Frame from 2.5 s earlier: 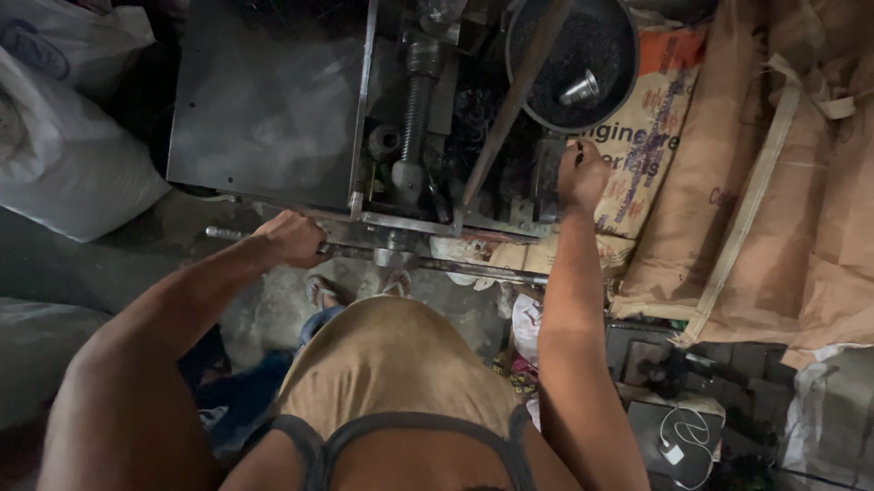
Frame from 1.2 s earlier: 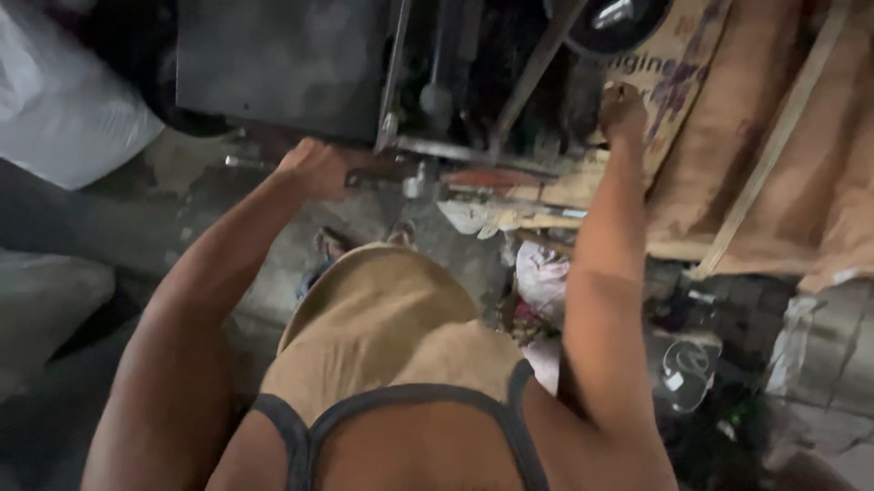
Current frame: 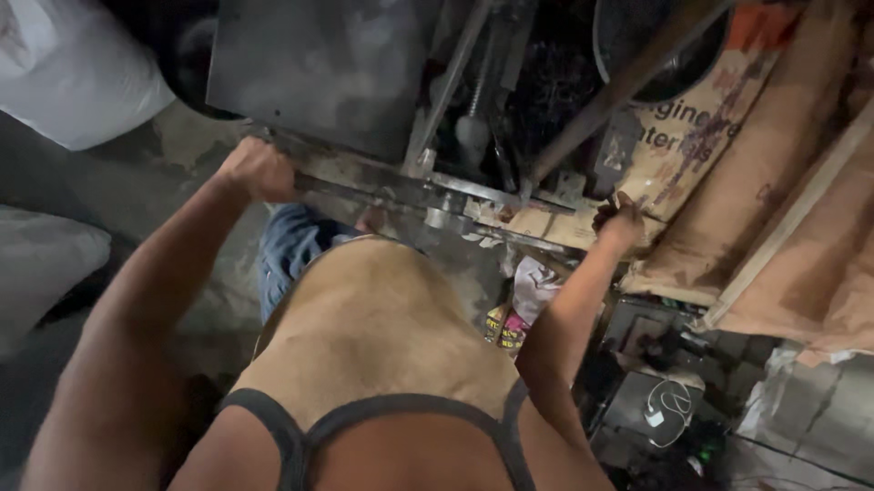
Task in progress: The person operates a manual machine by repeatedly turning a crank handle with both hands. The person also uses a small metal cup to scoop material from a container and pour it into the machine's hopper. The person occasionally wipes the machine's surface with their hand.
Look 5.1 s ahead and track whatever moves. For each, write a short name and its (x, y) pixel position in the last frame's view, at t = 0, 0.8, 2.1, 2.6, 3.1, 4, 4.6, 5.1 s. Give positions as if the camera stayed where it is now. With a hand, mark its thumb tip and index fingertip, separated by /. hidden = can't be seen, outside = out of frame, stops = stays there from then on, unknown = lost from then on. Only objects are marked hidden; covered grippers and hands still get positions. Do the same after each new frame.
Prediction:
steel crank handle bar: (444, 214) (448, 227) (428, 247) stops
metal mold block: hidden hidden hidden hidden (436, 11) (338, 103) (351, 82) (328, 111)
flat metal mold plate: hidden hidden hidden hidden (445, 13) (343, 91) (361, 62) (354, 43)
left hand: (287, 186)/(277, 181) (343, 211)/(338, 204) (346, 135)/(347, 116) unknown
right hand: (628, 202)/(620, 189) (715, 298)/(667, 300) (691, 330)/(702, 340) (543, 25)/(537, 30) (569, 49)/(565, 30) (463, 169)/(464, 168) stops

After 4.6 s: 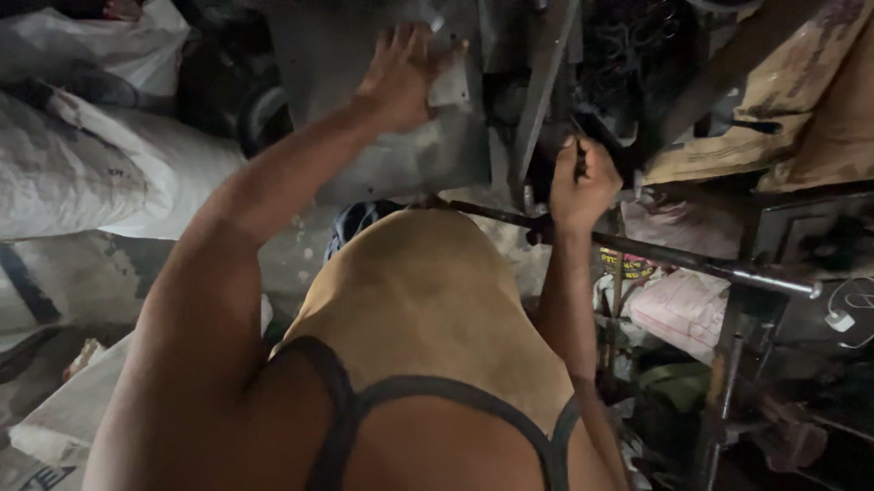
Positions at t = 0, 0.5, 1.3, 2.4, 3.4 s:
metal mold block: (437, 90) (426, 127) (385, 141) (402, 117) (389, 123)
flat metal mold plate: (445, 68) (438, 54) (438, 54) (451, 40) (412, 132)
left hand: (441, 108)/(463, 40) (427, 157)/(454, 102) (392, 177)/(380, 101) (394, 173)/(366, 109) (392, 169)/(375, 91)
right hand: (572, 139)/(578, 136) (576, 134)/(579, 133) (389, 141)/(401, 129) (463, 21)/outside (428, 169)/(409, 95)

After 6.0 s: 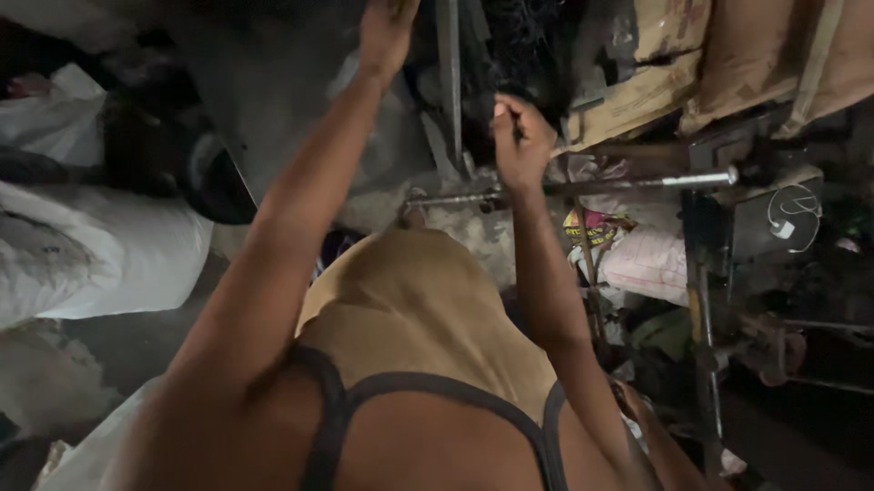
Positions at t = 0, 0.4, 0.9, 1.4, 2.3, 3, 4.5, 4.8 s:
steel crank handle bar: (503, 195) (550, 225) (530, 202) (534, 183) (510, 183) (500, 193) (493, 190) (492, 190)
left hand: (410, 15)/(402, 4) (333, 163)/(327, 150) (332, 181)/(321, 172) (429, 218)/(414, 197) (396, 219)/(365, 200) (411, 223)/(409, 201) (407, 226)/(388, 220) (405, 225)/(388, 219)
right hand: (506, 109)/(507, 98) (695, 222)/(703, 188) (482, 208)/(474, 201) (711, 115)/(703, 118) (671, 90)/(659, 92) (693, 48)/(704, 32) outside outside

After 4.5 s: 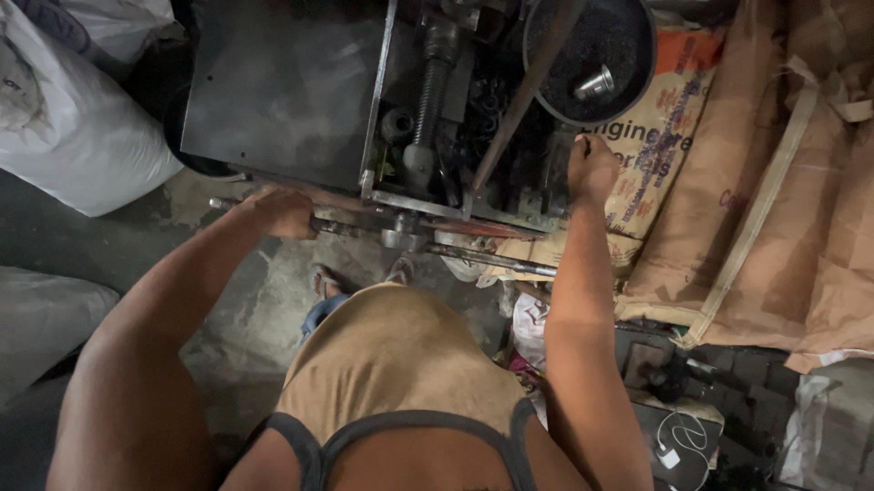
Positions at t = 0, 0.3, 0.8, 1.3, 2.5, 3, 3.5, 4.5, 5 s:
steel crank handle bar: (404, 240) (403, 240) (403, 240) (403, 242) (408, 258) (424, 231) (430, 231) (423, 235) (422, 238)
left hand: (314, 238)/(301, 226) (313, 236)/(301, 226) (315, 233)/(300, 224) (318, 234)/(298, 226) (313, 241)/(302, 236) (320, 229)/(314, 220) (328, 230)/(319, 217) (291, 208)/(281, 199) (299, 205)/(288, 191)
right hand: (581, 139)/(582, 137) (580, 138)/(582, 136) (583, 137)/(585, 139) (584, 137)/(584, 146) (616, 156)/(617, 146) (584, 203)/(586, 190) (587, 193)/(585, 188) (512, 44)/(518, 39) (516, 22)/(528, 26)

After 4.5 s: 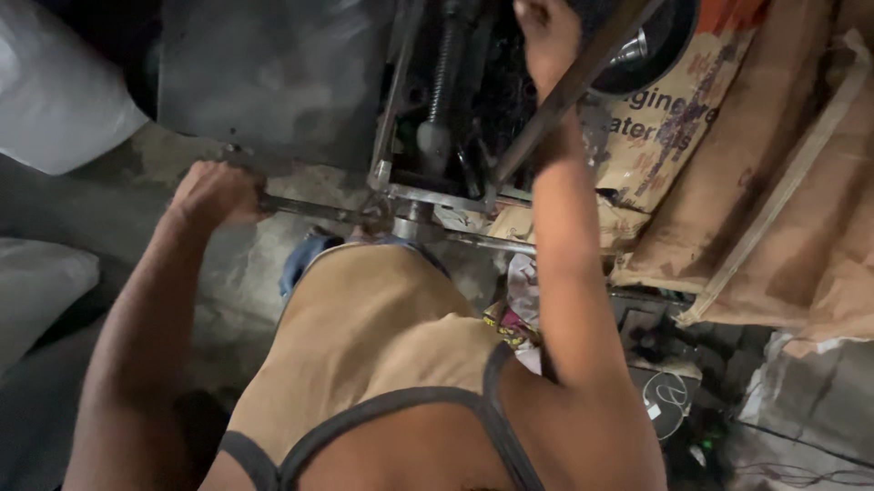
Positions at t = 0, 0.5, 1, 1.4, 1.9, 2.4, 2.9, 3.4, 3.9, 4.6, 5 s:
steel crank handle bar: (415, 226) (413, 232) (428, 218) (433, 219) (439, 244) (412, 263) (468, 253) (436, 279) stops
metal mold block: hidden hidden hidden hidden hidden hidden hidden hidden hidden (422, 16) (300, 122)
flat metal mold plate: hidden hidden hidden hidden hidden hidden hidden hidden hidden (435, 23) (311, 116)
long rusty lever bar: (571, 89) (571, 89) (560, 99) (522, 136) stops
left hand: (268, 209)/(256, 196) (276, 207)/(264, 188) (280, 204)/(274, 192) (276, 212)/(273, 202) (292, 227)/(282, 224) (314, 247)/(316, 229) (231, 239)/(234, 233) (309, 210)/(310, 195) (446, 49)/(428, 13) (417, 31)/(408, 6) (305, 163)/(266, 109)
right hand: (524, 15)/(532, 9) outside unknown

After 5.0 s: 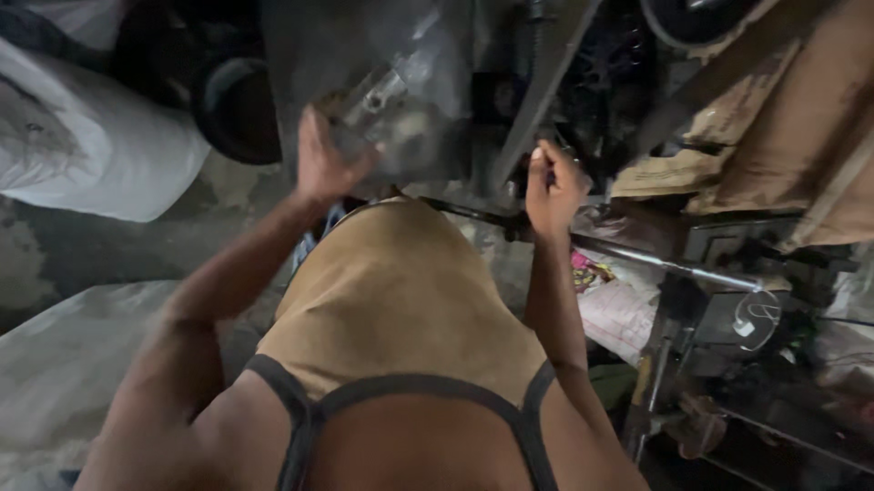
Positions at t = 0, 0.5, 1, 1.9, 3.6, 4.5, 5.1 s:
metal mold block: (366, 106) (388, 135) (419, 102) (388, 133) (359, 124) (367, 126) (376, 128)
flat metal mold plate: (378, 98) (392, 124) (425, 87) (414, 60) (414, 60) (409, 125) (388, 140)
left hand: (374, 146)/(335, 99) (404, 158)/(400, 88) (416, 130)/(437, 68) (402, 156)/(426, 126) (310, 162)/(292, 128) (372, 169)/(348, 94) (376, 179)/(360, 116)
right hand: (538, 153)/(544, 141) (538, 158)/(541, 145) (530, 156)/(536, 152) (536, 150)/(540, 146) outside (431, 159)/(400, 85) (415, 182)/(438, 135)

